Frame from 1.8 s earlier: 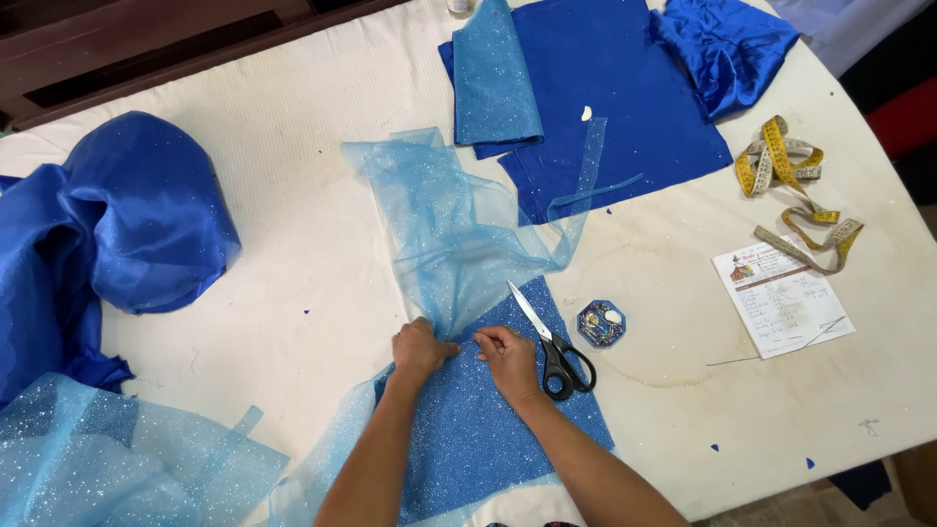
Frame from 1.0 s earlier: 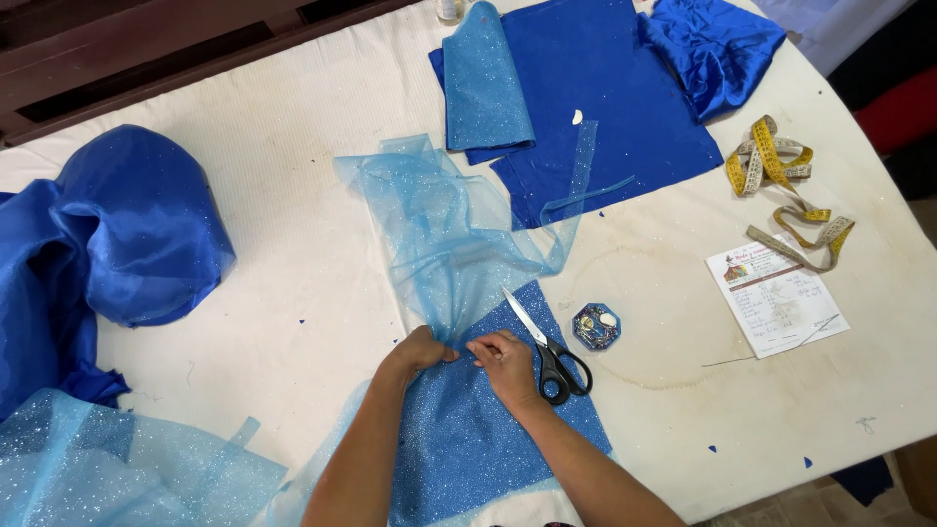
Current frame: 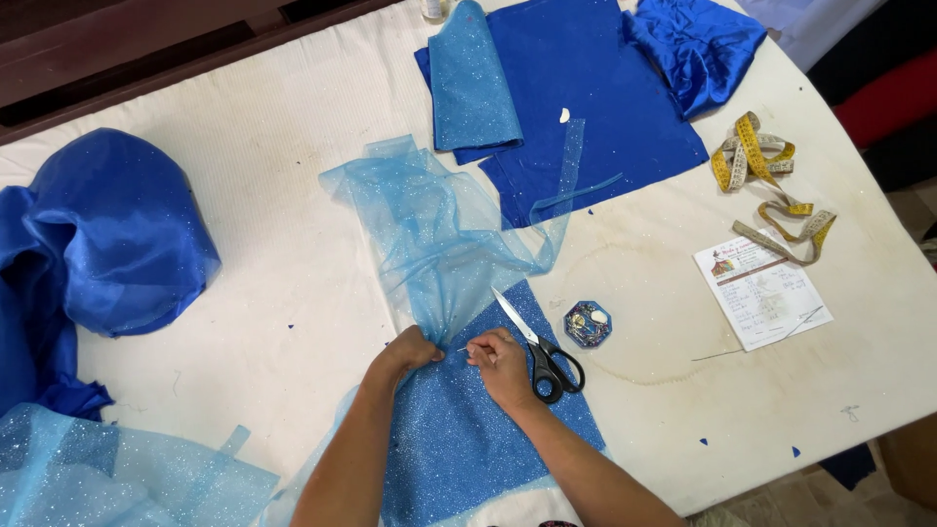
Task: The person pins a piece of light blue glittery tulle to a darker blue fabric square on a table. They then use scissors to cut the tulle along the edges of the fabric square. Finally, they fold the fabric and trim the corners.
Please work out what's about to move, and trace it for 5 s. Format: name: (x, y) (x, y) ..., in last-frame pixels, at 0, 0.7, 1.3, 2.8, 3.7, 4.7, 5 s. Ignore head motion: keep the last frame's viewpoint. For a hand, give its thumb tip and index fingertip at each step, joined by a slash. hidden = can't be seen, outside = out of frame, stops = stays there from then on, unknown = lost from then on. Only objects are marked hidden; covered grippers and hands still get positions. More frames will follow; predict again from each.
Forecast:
light blue glittery tulle: (432, 253) (433, 253) (436, 250) (420, 302) stops
small sewing pin: hidden hidden hidden hidden hidden (609, 340) (594, 326)
left hand: (441, 358)/(427, 341) (440, 356)/(426, 339) (442, 357)/(431, 343) outside (477, 524)/(466, 515) (468, 486)/(477, 483) (468, 479)/(479, 483)
right hand: (470, 348)/(468, 347) (469, 348)/(465, 348) (461, 354)/(462, 345) (589, 327)/(593, 323) (596, 332)/(591, 325) (628, 334)/(613, 336) (613, 334)/(596, 322)

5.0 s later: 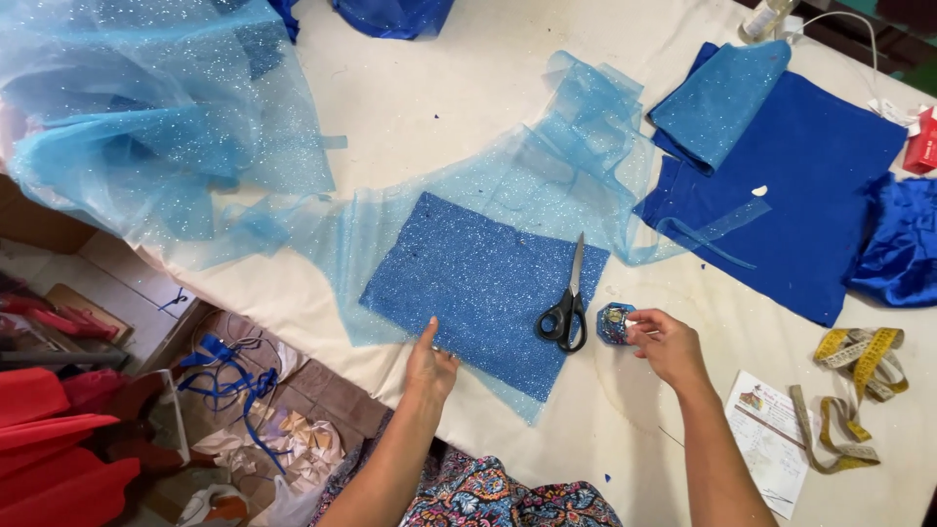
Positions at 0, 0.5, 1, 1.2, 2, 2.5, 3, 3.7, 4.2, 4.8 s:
small sewing pin: (625, 319) (627, 313) (484, 349) (472, 347) (473, 349) (469, 352) (476, 353) (467, 352) hidden hidden
left hand: (435, 316)/(428, 337) (450, 331)/(443, 347) (457, 332)/(449, 344) (461, 333)/(454, 343) (455, 333)/(433, 348) (454, 334)/(433, 345) (455, 336)/(442, 346) (453, 337)/(442, 345) (392, 316)/(377, 318) (479, 324)/(487, 282)
right hand: (632, 337)/(629, 319) (630, 316)/(633, 309) (488, 351)/(488, 346) (479, 350)/(475, 346) (477, 352)/(475, 346) (472, 355)/(470, 348) (479, 356)/(485, 348) (471, 356)/(478, 340) (455, 345)/(453, 317) (554, 320)/(570, 328)

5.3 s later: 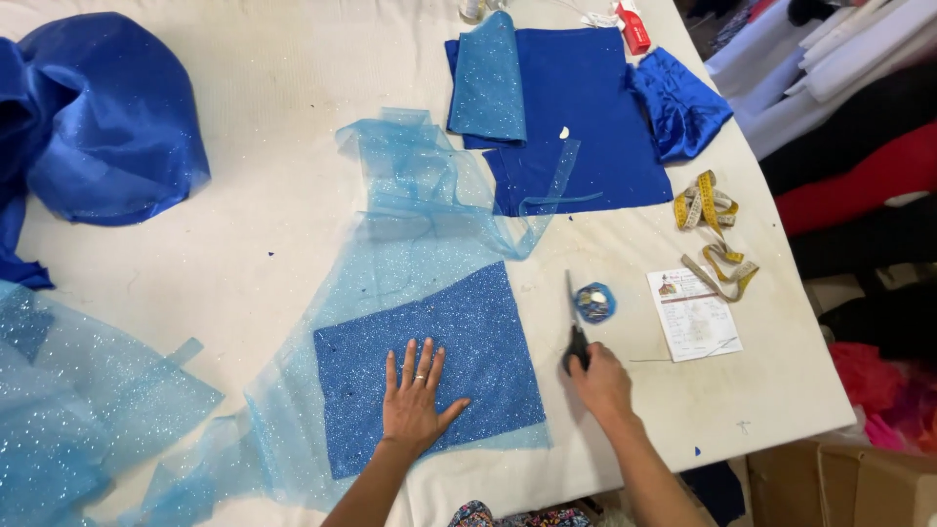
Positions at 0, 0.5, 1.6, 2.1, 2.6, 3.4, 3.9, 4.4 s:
black-handled scissors: (575, 328) (622, 324) (622, 324) (622, 324) (622, 332) (625, 403) (596, 416) (597, 416)
blue octagonal pin container: (594, 303) (637, 302) stops
left hand: (471, 401)/(443, 347) (492, 399)/(463, 342) (521, 388)/(493, 333) (521, 388)/(491, 333) (494, 438)/(484, 422) (535, 450)/(527, 444) (544, 440)/(548, 445) (546, 442)/(550, 445)
right hand: (575, 358)/(586, 361) (577, 349)/(571, 342) (610, 303)/(605, 297) (631, 303)/(627, 293) (612, 371)/(635, 373) (652, 418)/(656, 408) (620, 430)/(629, 418) (619, 430)/(632, 413)

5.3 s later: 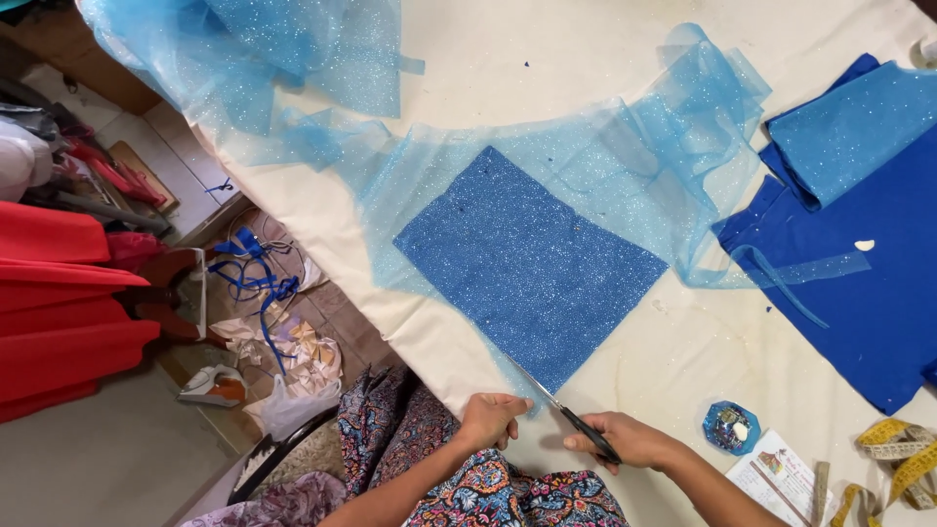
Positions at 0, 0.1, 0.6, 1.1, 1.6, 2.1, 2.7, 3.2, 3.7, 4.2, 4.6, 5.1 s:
black-handled scissors: (562, 408) (560, 406) (553, 403) (543, 393) (527, 376) (513, 362) (499, 350) (485, 338) (472, 327) (460, 315) (451, 307) (437, 295)
right hand: (564, 440)/(587, 447) (562, 438)/(583, 445) (555, 435)/(574, 442) (543, 425)/(556, 431) (525, 407)/(548, 413) (511, 391)/(534, 400) (498, 380)/(522, 391) (483, 367)/(510, 378) (470, 355)/(500, 366) (455, 342)/(486, 356) (445, 333)/(477, 346) (433, 320)/(465, 335)

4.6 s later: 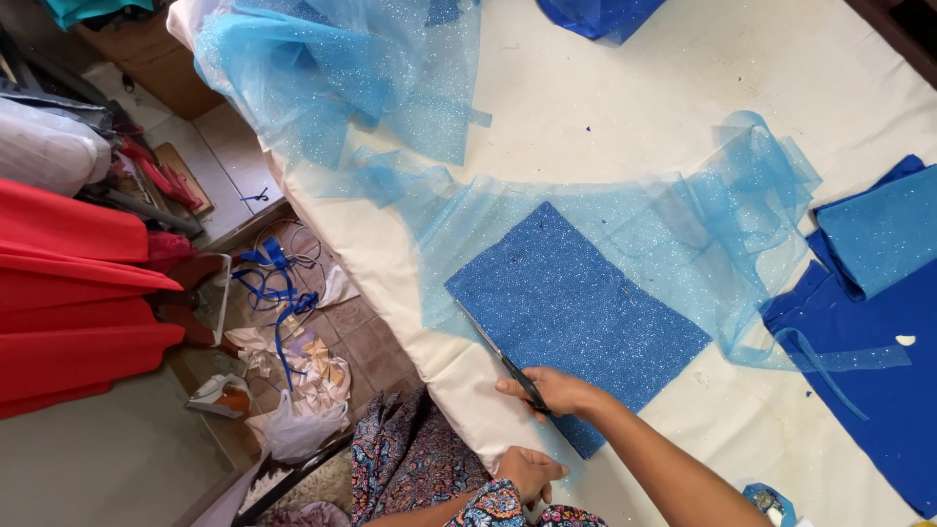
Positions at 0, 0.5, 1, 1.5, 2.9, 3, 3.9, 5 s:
black-handled scissors: (505, 360) (494, 347) (488, 339) (493, 349) (515, 282) (513, 282) (514, 283) (406, 303)
left hand: (567, 468)/(561, 479) (567, 468)/(561, 479) (569, 467)/(562, 478) (526, 452)/(524, 456) (408, 300)/(458, 278) (404, 299)/(458, 277) (406, 297)/(459, 279) (404, 254)/(411, 250)
right hand: (497, 385)/(524, 401) (486, 371)/(514, 388) (478, 362)/(506, 379) (483, 373)/(511, 386) (475, 291)/(494, 304) (477, 291)/(494, 303) (472, 282)/(492, 304) (378, 297)/(363, 319)

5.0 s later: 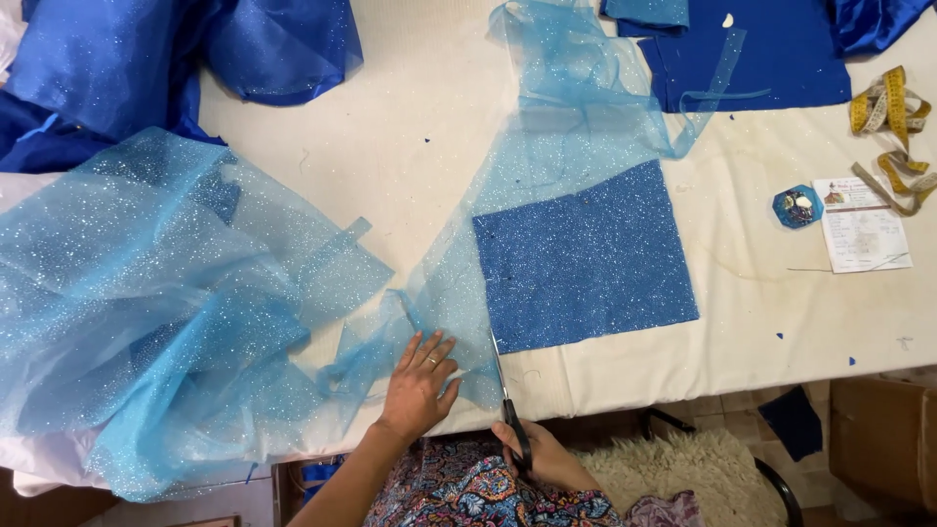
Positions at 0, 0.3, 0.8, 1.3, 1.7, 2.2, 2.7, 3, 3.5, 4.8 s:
black-handled scissors: (507, 400) (504, 396) (504, 387) (500, 365) (497, 347) (494, 330) (486, 310) (482, 299) (481, 279) (509, 240)
left hand: (461, 377)/(459, 369) (459, 376)/(458, 368) (458, 376)/(457, 369) (458, 378)/(457, 369) (457, 377)/(456, 370) (455, 375)/(454, 368) (450, 378)/(450, 371) (449, 379)/(448, 371) (449, 379)/(447, 373) (436, 359)/(424, 334)
right hand: (492, 425)/(500, 448) (488, 420)/(497, 448) (488, 408)/(485, 428) (484, 384)/(476, 400) (479, 368)/(478, 388) (475, 347)/(476, 376) (467, 326)/(480, 367) (465, 317)/(468, 347) (459, 294)/(476, 333) (490, 274)/(498, 301)

